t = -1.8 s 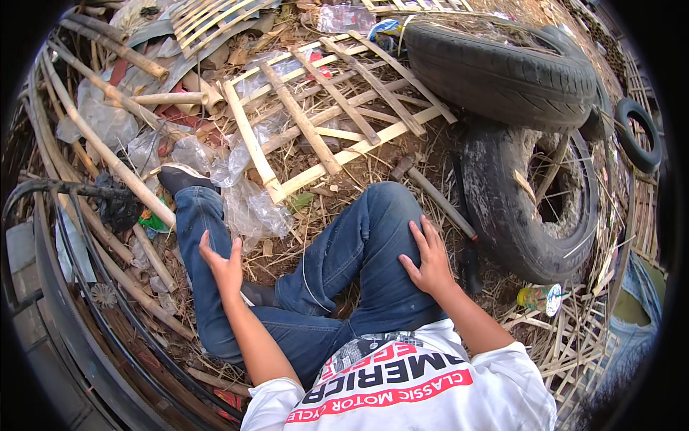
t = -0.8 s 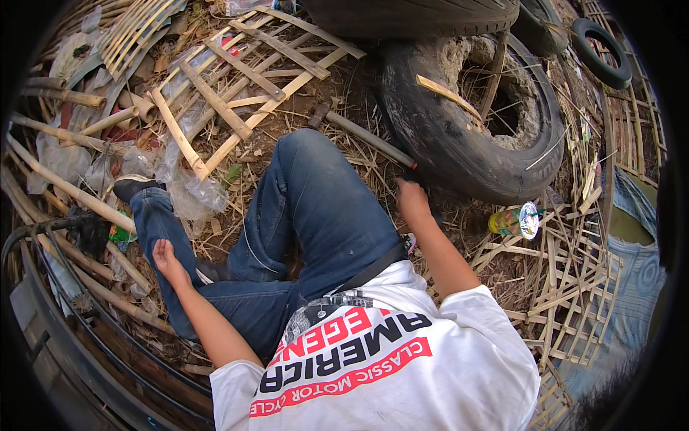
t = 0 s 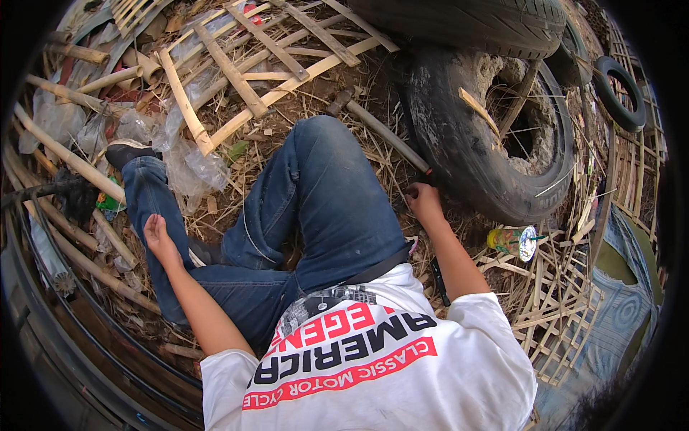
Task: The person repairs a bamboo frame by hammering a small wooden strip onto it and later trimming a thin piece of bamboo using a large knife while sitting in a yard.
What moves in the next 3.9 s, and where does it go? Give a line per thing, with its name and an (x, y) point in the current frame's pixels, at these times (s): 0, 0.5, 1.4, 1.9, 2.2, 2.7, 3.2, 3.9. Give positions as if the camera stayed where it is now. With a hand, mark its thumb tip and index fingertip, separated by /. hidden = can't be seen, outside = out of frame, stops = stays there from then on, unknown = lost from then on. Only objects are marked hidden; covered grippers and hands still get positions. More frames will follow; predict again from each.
small metal nail: hidden hidden (314, 151) (247, 100) (238, 56) (224, 70) (226, 78) (227, 79)
left hand: (159, 218)/(153, 214) (165, 217)/(158, 213) (292, 172)/(287, 149) (251, 113)/(244, 101) (225, 94)/(219, 81) (227, 99)/(221, 79) (229, 89)/(223, 80) (232, 88)/(226, 82)
right hand: (408, 195)/(411, 188) (408, 193)/(408, 190) (328, 153)/(330, 147) (254, 100)/(250, 88) (246, 57)/(243, 53) (235, 71)/(230, 66) stops

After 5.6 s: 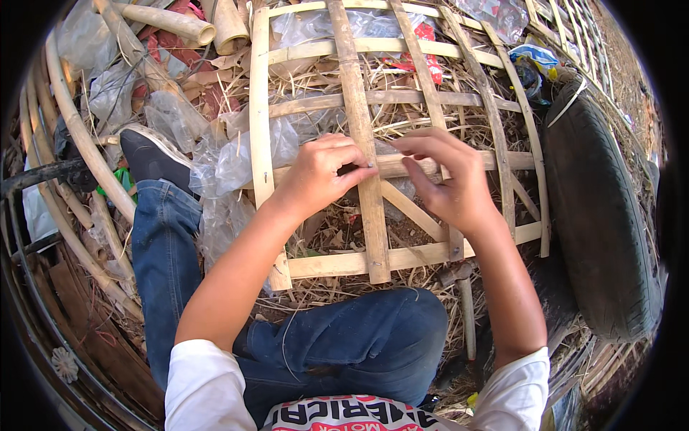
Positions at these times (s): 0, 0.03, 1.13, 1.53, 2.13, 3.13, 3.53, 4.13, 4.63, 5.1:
ball-peen hammer: (467, 307) (467, 307) (490, 334) (465, 200) (439, 188) (445, 189) (454, 189) (455, 184) (454, 184) (462, 200)
small metal nail: (374, 165) (374, 165) (373, 164) (379, 163) (377, 161) (384, 160) (384, 158) (384, 159) (383, 158) (390, 159)
left hand: (370, 172)/(359, 164) (370, 172)/(358, 164) (372, 169)/(360, 160) (379, 169)/(364, 161) (379, 171)/(367, 158) (382, 169)/(369, 161) (384, 170)/(371, 161) stops
right hand: (413, 169)/(404, 152) (430, 167)/(425, 150) (475, 357)/(489, 346) (471, 265)/(488, 220) (456, 246)/(462, 203) (463, 245)/(468, 207) (463, 256)/(473, 215) (464, 252)/(471, 212) (462, 252)/(466, 213) (453, 255)/(460, 234)

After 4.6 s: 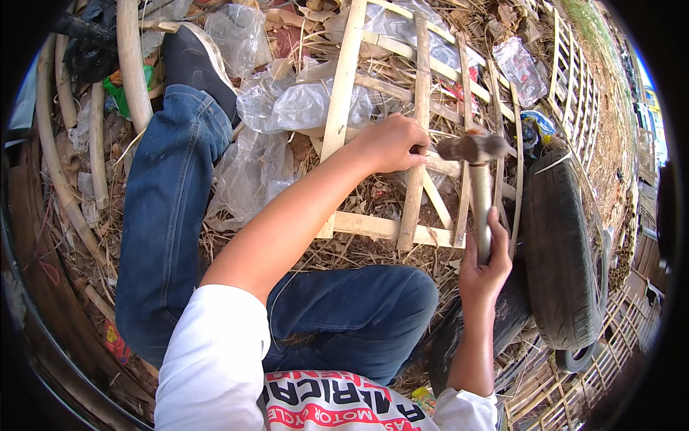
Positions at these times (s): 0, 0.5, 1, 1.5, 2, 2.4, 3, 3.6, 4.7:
ball-peen hammer: (480, 187) (478, 201) (473, 188) (467, 187) (465, 189) (469, 193) (461, 185) (466, 191) (472, 187)
left hand: (426, 161)/(415, 152) (426, 164)/(416, 151) (424, 161)/(415, 149) (426, 167)/(417, 154) (426, 163)/(417, 151) (419, 191)/(430, 121) unknown
right hand: (474, 236)/(487, 208) (466, 238)/(470, 225) (471, 225)/(481, 206) (468, 223)/(481, 204) (469, 224)/(479, 202) (468, 224)/(477, 207) (464, 217)/(475, 199) (468, 225)/(479, 204) (471, 225)/(484, 201)

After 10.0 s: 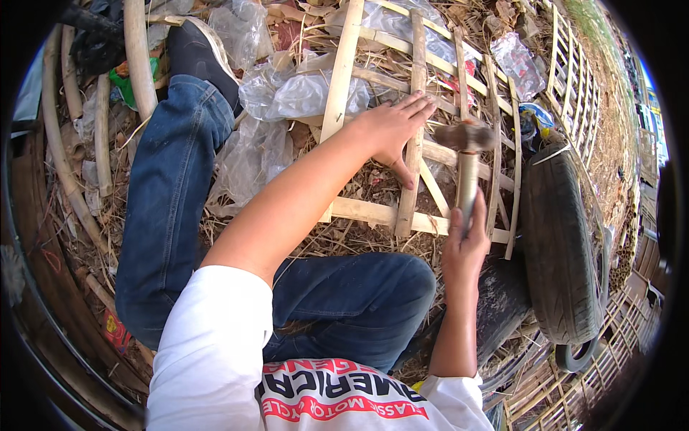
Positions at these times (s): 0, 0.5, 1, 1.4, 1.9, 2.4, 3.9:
ball-peen hammer: (467, 176) (451, 172) (446, 173) (505, 184) (464, 178) (444, 181) (499, 209)
right hand: (455, 214)/(472, 191) (455, 212)/(473, 189) (451, 207)/(469, 182) (473, 215)/(495, 192) (451, 213)/(468, 191) (448, 220)/(464, 194) (481, 250)/(499, 225)

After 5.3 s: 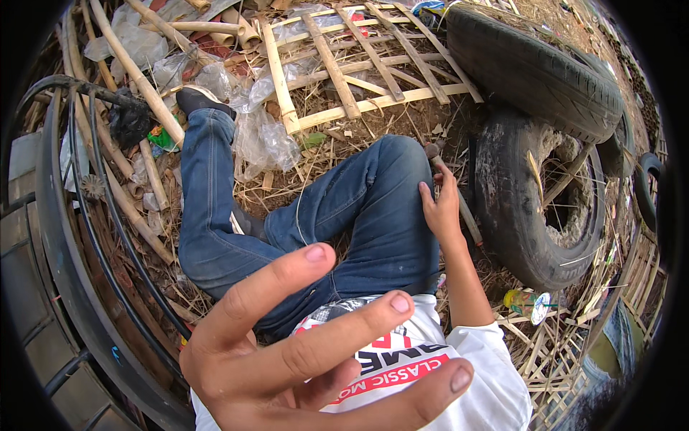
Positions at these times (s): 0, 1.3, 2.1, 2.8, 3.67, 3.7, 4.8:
short weathered bamboo strip: (535, 175) (535, 175) (535, 175) (559, 180) (449, 129) (439, 130) (402, 157)
left hand: (412, 380)/(447, 425) (303, 207)/(304, 141) (199, 175)/(187, 163) (192, 173)/(182, 163) (250, 161)/(250, 142) (271, 162)/(277, 140) (364, 187)/(375, 220)
right hand: (425, 186)/(443, 165) (413, 189)/(435, 168) (415, 193)/(435, 172) (556, 175)/(559, 171) (521, 80)/(511, 82) (507, 78)/(498, 82) (444, 111)/(441, 115)

